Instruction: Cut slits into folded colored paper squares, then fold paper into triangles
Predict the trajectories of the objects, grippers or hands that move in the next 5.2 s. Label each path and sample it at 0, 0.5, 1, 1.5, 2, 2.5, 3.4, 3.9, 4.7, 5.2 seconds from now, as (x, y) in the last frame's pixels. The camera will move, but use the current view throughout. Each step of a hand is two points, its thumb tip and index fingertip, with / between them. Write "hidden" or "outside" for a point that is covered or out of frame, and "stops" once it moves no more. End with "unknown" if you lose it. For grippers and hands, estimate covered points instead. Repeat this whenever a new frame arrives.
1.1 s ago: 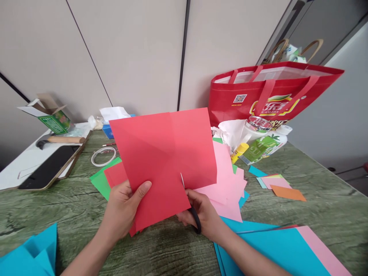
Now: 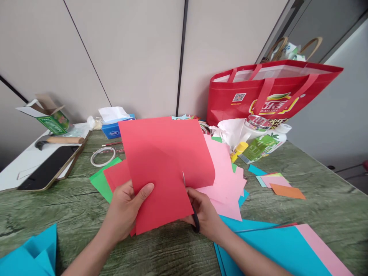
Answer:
black-handled scissors: (195, 219) (195, 218) (195, 216) (192, 201) (192, 201) (193, 204) (195, 207) (194, 197) (195, 200) (196, 202)
red paper sheet trimmed to a rectangle: (160, 171) (159, 171) (159, 172) (164, 178) (164, 178) (164, 178) (164, 178) (168, 182) stops
left hand: (155, 184)/(156, 176) (156, 183)/(156, 175) (156, 184)/(156, 175) (160, 187)/(160, 179) (163, 188)/(161, 179) (162, 187)/(162, 178) (162, 187)/(161, 178) (166, 192)/(166, 185) stops
right hand: (175, 218)/(177, 202) (174, 220)/(177, 204) (175, 216)/(178, 203) (174, 218)/(176, 196) (173, 215)/(175, 194) (174, 216)/(176, 196) (176, 207)/(176, 197) (176, 206)/(179, 189) stops

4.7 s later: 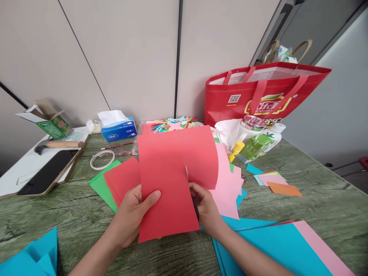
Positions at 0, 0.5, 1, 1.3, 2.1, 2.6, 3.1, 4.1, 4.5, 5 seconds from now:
black-handled scissors: (193, 200) (194, 202) (195, 203) (194, 202) (191, 205) (195, 192) (205, 186) (194, 189) (203, 192) (186, 204)
red paper sheet trimmed to a rectangle: (166, 182) (165, 185) (165, 185) (165, 185) (134, 177) (162, 188) (182, 174) (202, 187) stops
creased red paper square: (122, 178) (122, 178) (122, 178) (122, 178) (122, 178) (122, 178) (128, 190) (163, 190) (187, 206) (168, 212)
left hand: (164, 192)/(165, 184) (164, 193)/(166, 187) (164, 192)/(166, 185) (163, 192)/(166, 184) (135, 175)/(136, 171) (151, 181)/(152, 170) (156, 212)/(158, 179) (171, 234)/(197, 220) (152, 228)/(144, 178) (168, 215)/(156, 166)
right hand: (176, 206)/(179, 192) (177, 205)/(178, 192) (177, 203)/(178, 193) (177, 203)/(178, 194) (182, 211)/(178, 204) (182, 192)/(184, 182) (196, 180)/(199, 169) (184, 188)/(179, 177) (192, 196)/(183, 182) (175, 212)/(168, 198)

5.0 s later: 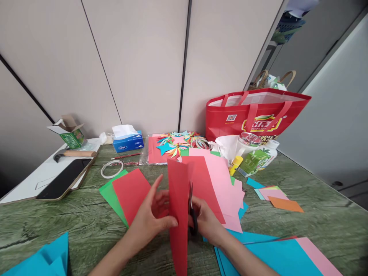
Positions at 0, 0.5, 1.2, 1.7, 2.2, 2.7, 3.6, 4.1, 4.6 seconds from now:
black-handled scissors: (191, 210) (205, 196) (199, 205) (183, 215) (186, 217) (187, 216) (189, 218) stops
creased red paper square: (179, 207) (168, 190) (142, 155) (158, 160) (161, 157) (159, 153) (163, 155) stops
left hand: (177, 217)/(164, 175) (160, 200)/(163, 196) (137, 174)/(136, 173) (140, 178)/(141, 178) (156, 187)/(153, 182) (157, 186)/(154, 178) (159, 188)/(156, 179) stops
right hand: (181, 216)/(175, 204) (192, 193)/(198, 188) (191, 207)/(187, 192) (178, 230)/(169, 214) (180, 230)/(171, 210) (180, 229)/(171, 208) (183, 233)/(173, 208) stops

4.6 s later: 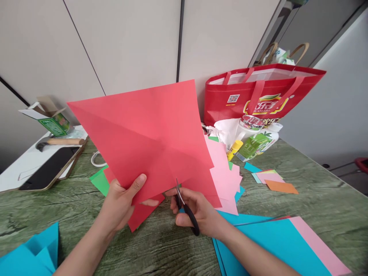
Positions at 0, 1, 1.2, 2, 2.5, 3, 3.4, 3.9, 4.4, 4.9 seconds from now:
creased red paper square: (154, 140) (156, 141) (155, 142) (155, 142) (160, 144) (161, 147) (161, 147) (161, 148) (166, 153) (166, 153)
left hand: (151, 176)/(149, 169) (151, 177)/(150, 170) (151, 178)/(150, 171) (151, 177)/(150, 173) (156, 180)/(154, 176) (158, 181)/(156, 181) (157, 181)/(155, 181) (157, 182)/(156, 187) (159, 185)/(160, 197) (159, 185)/(159, 200)
right hand: (175, 224)/(168, 198) (176, 225)/(168, 198) (176, 223)/(168, 198) (172, 218)/(169, 202) (173, 218)/(172, 202) (174, 217)/(174, 205) (173, 217)/(173, 203) (173, 215)/(175, 207) (173, 214)/(177, 208) (174, 212)/(180, 210)

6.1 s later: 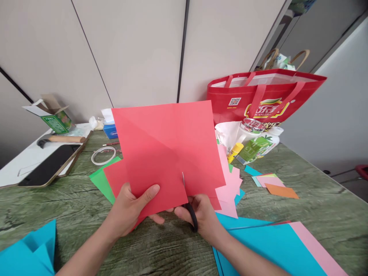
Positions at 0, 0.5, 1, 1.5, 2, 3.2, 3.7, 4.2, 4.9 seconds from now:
black-handled scissors: (189, 205) (190, 205) (192, 208) (193, 206) (194, 206) (185, 202) (213, 176) stops
creased red paper square: (171, 157) (171, 157) (174, 160) (174, 159) (173, 159) (145, 143) (152, 207) (167, 168) (158, 166)
left hand: (165, 187)/(164, 191) (165, 187)/(165, 192) (167, 189)/(171, 191) (167, 191)/(169, 185) (168, 191)/(169, 186) (152, 176)/(152, 177) unknown
right hand: (175, 214)/(170, 204) (171, 213)/(170, 208) (173, 215)/(174, 194) (174, 207)/(175, 186) (175, 208)/(176, 202) (173, 208)/(175, 197) (208, 170)/(205, 163) (203, 170)/(207, 169) (202, 172)/(205, 165)

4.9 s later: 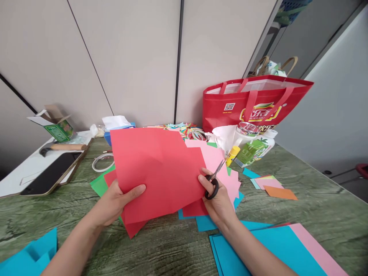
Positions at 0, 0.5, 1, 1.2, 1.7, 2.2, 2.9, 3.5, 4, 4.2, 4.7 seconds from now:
black-handled scissors: (213, 182) (216, 181) (178, 222) (179, 221) (180, 220) (180, 219) (180, 219) (180, 219) (199, 204) (197, 204) (195, 205)
creased red paper square: (158, 172) (149, 154) (135, 138) (143, 143) (148, 149) (152, 151) (149, 150) (149, 149) (160, 153) (158, 153) (149, 148)
left hand: (146, 184)/(148, 174) (139, 174)/(137, 169) (128, 171)/(124, 170) (134, 177)/(131, 178) (139, 179)/(138, 180) (138, 178)/(137, 179) (138, 179)/(137, 181) (138, 179)/(137, 182) (146, 183)/(145, 181) (145, 182)/(144, 179) (138, 178)/(136, 178)
right hand: (201, 176)/(203, 170) (204, 175)/(206, 168) (167, 251)/(161, 216) (168, 248)/(163, 215) (168, 239)/(163, 212) (168, 239)/(163, 212) (169, 236)/(164, 212) (169, 238)/(164, 212) (191, 191)/(191, 191) (188, 192)/(188, 198) (186, 195)/(180, 196)

